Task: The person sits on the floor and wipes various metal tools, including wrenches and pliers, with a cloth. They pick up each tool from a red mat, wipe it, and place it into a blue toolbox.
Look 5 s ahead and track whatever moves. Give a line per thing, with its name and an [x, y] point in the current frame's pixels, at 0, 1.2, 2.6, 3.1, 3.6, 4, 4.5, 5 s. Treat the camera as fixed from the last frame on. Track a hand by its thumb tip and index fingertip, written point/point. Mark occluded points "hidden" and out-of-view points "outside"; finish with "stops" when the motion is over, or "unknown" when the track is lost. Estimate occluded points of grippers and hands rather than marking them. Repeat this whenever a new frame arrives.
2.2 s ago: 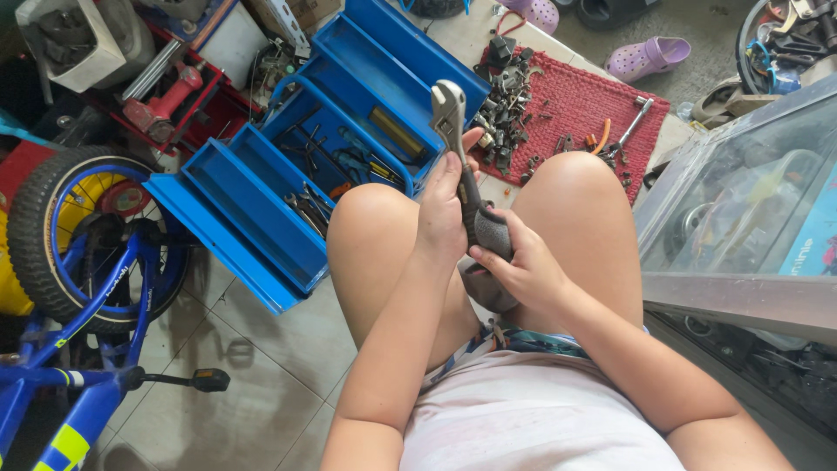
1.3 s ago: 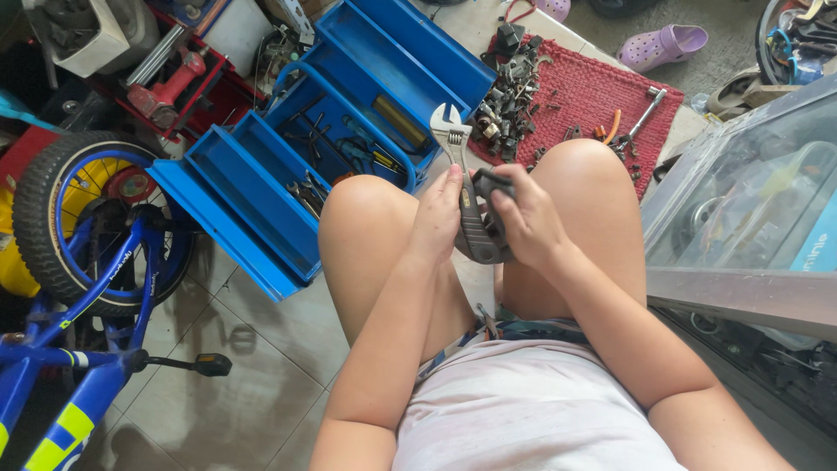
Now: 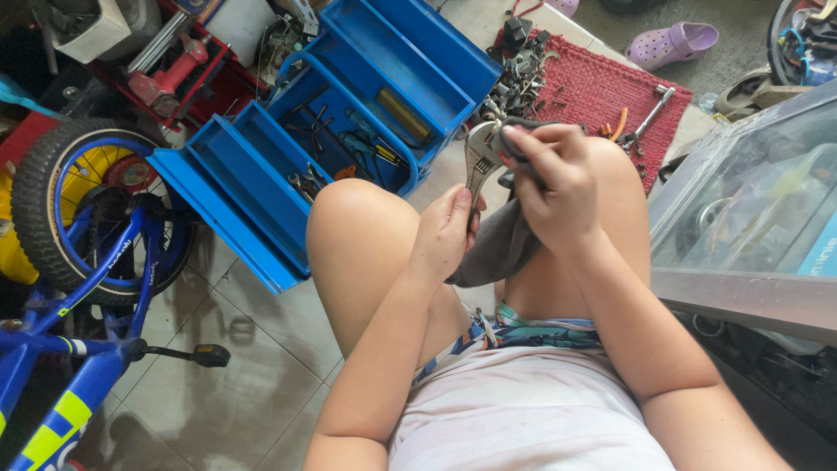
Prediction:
adjustable wrench: [475, 194] [474, 199] [471, 203] [482, 216] [468, 195] [479, 166] [495, 151] [474, 163]
gray and pink cloth: [505, 229] [513, 194] [521, 181] [504, 185] [485, 202] [484, 185] [486, 202] [482, 213]
left hand: [464, 190]/[481, 212] [466, 201]/[474, 225] [471, 212]/[469, 217] [487, 213]/[486, 213] [461, 189]/[478, 199] [479, 198]/[485, 184] [472, 202]/[466, 188] [450, 189]/[474, 195]
right hand: [516, 166]/[512, 136] [536, 166]/[517, 156] [528, 157]/[526, 139] [506, 142]/[506, 149] [497, 167]/[466, 166] [494, 165]/[478, 170] [489, 168]/[484, 159] [483, 180]/[466, 168]

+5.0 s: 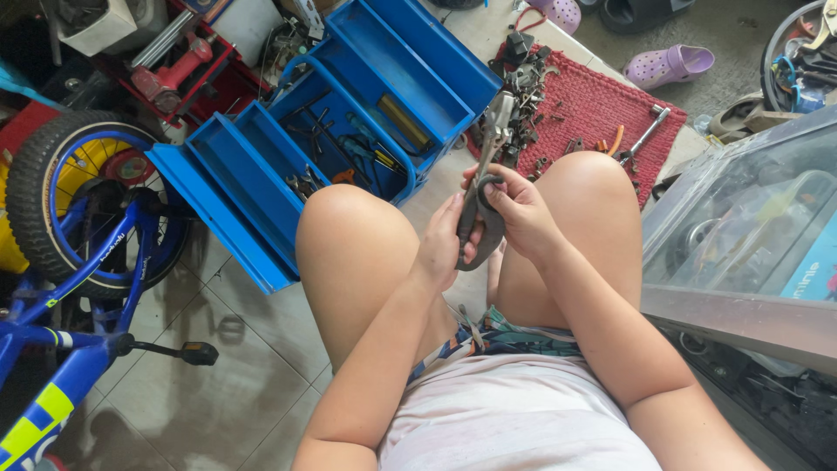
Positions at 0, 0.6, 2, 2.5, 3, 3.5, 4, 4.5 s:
adjustable wrench: [481, 170] [461, 150] [450, 150] [384, 144] [273, 198] [274, 169] [281, 165] [300, 180]
gray and pink cloth: [487, 220] [474, 215] [485, 210] [439, 229] [367, 194] [372, 190] [378, 194] [382, 203]
left hand: [456, 194]/[480, 202] [449, 188]/[462, 176] [459, 180]/[477, 165] [386, 163]/[408, 154] [285, 198]/[284, 210] [288, 173]/[285, 184] [287, 160]/[285, 173] [312, 178]/[304, 193]
right hand: [490, 187]/[473, 175] [463, 208]/[470, 165] [472, 193]/[469, 164] [417, 156]/[405, 138] [338, 165]/[335, 168] [346, 160]/[346, 159] [352, 159]/[352, 161] [362, 170]/[363, 171]

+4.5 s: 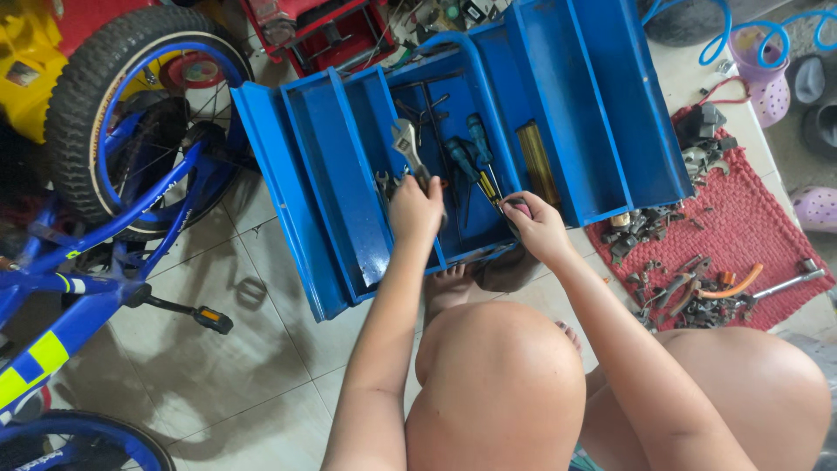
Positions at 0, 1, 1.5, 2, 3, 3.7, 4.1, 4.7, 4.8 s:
adjustable wrench: [418, 167] [426, 178] [445, 170] stops
gray and pink cloth: [510, 255] [513, 253] [532, 248] [689, 313] [685, 313] [710, 308] [747, 324] [662, 449] [657, 449]
curved orange tube: [735, 288] [735, 288] [735, 288] [735, 288] [766, 320] [755, 249] [783, 264] [676, 306] [673, 307]
left hand: [437, 178]/[419, 188] [449, 197]/[428, 189] [490, 187]/[475, 177] [745, 306]/[744, 286] [705, 293]/[693, 284] [769, 278]/[748, 264] [808, 309]/[790, 297] [656, 352]/[677, 325] [664, 358]/[684, 328]
right hand: [505, 206]/[503, 204] [510, 207]/[507, 206] [539, 188]/[527, 194] [749, 266]/[764, 249] [734, 322]/[732, 332] [747, 288]/[732, 285] [759, 353]/[763, 315] [714, 395]/[729, 385] [714, 389]/[723, 383]

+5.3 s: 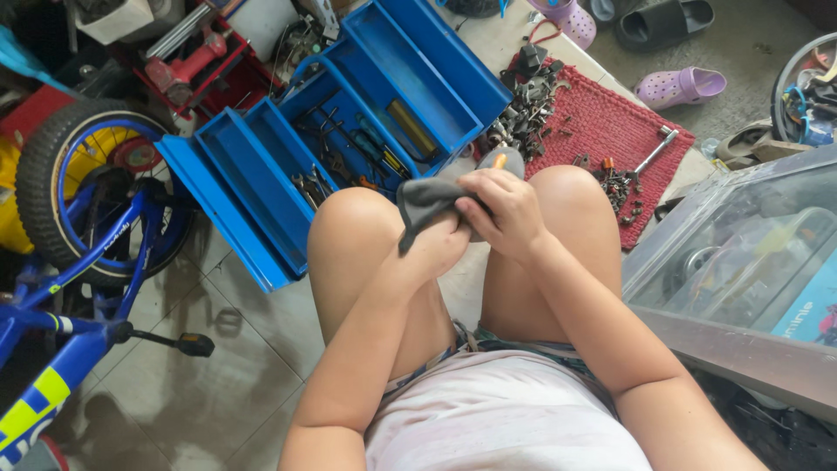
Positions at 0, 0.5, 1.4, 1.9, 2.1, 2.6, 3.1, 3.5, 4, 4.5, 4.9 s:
gray and pink cloth: [442, 199] [464, 189] [507, 202] [483, 187] [451, 194] [474, 205] [412, 126] [462, 137] [549, 109] [541, 153] [544, 162]
curved orange tube: [497, 166] [505, 158] [519, 142] [446, 124] [406, 145] [421, 132] [387, 93] [404, 132] stops
left hand: [474, 215]/[474, 220] [475, 219]/[476, 226] [479, 198]/[478, 198] [442, 174]/[450, 152] [419, 148]/[434, 146] [376, 116]/[364, 101] [380, 112]/[383, 102] [391, 105]/[395, 99] [537, 138]/[527, 122] [545, 175]/[530, 144] [550, 178]/[535, 151]
right hand: [466, 201]/[468, 186] [480, 187]/[487, 180] [529, 143]/[521, 118] [464, 191]/[477, 184] [455, 220]/[456, 193] [459, 169]/[465, 160] [418, 139]/[420, 124] [451, 109]/[465, 101] [563, 102]/[550, 112] [627, 185]/[631, 189] [632, 179]/[643, 187]

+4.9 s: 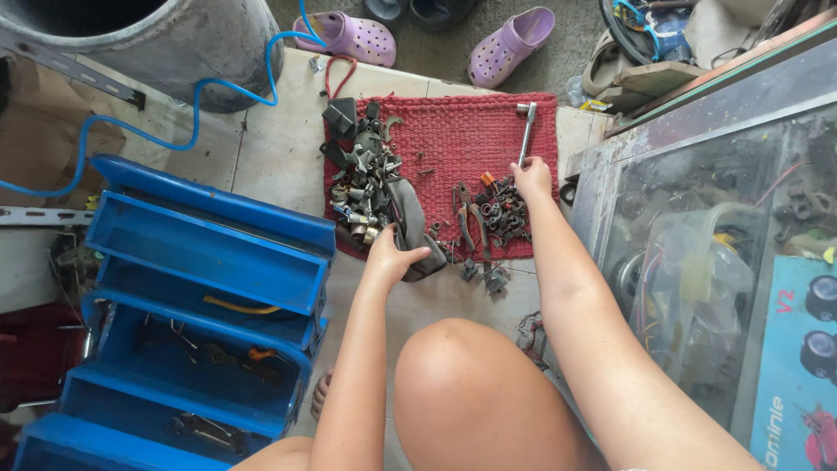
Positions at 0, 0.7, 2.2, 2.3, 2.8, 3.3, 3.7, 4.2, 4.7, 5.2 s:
gray and pink cloth: [412, 233] [407, 234] [343, 460] [359, 464] [341, 466] [362, 428] [365, 409] outside [382, 368] outside
chrome ratchet wrench: [527, 136] [499, 155] outside outside outside outside outside outside outside outside
left hand: [427, 251]/[397, 221] [412, 248]/[398, 232] outside [274, 468]/[301, 451] outside/[311, 433] outside/[297, 429] outside/[325, 427] outside outside outside
right hand: [512, 163]/[527, 161] [492, 189]/[490, 179] outside/[327, 450] [365, 469]/[314, 429] outside/[319, 452] [368, 439]/[346, 398] [364, 414]/[352, 412] outside [367, 365]/[359, 319] outside

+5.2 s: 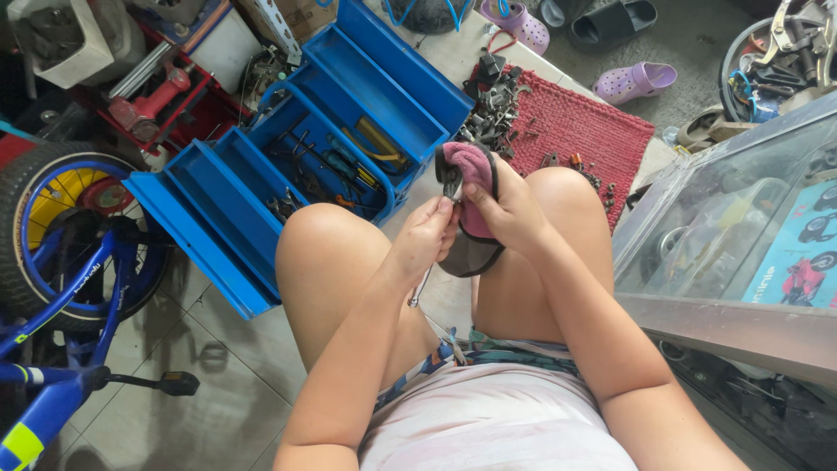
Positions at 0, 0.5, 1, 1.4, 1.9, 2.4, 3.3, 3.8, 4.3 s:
gray and pink cloth: [471, 203] [482, 202] [476, 211] [469, 198] [484, 248] [479, 215] [484, 220] [470, 210] [478, 231]
left hand: [447, 201]/[452, 222] [438, 195]/[447, 215] [446, 201]/[451, 222] [440, 199]/[446, 220] [447, 206]/[452, 226] [448, 209]/[454, 231] [462, 220]/[456, 237] [466, 220]/[470, 238] [452, 207]/[455, 231]
right hand: [466, 184]/[459, 151] [506, 164]/[497, 141] [481, 182]/[463, 168] [465, 196]/[465, 157] [481, 169]/[457, 179] [482, 196]/[466, 175] [505, 154]/[481, 151] [483, 179]/[465, 181] [481, 197]/[471, 169]

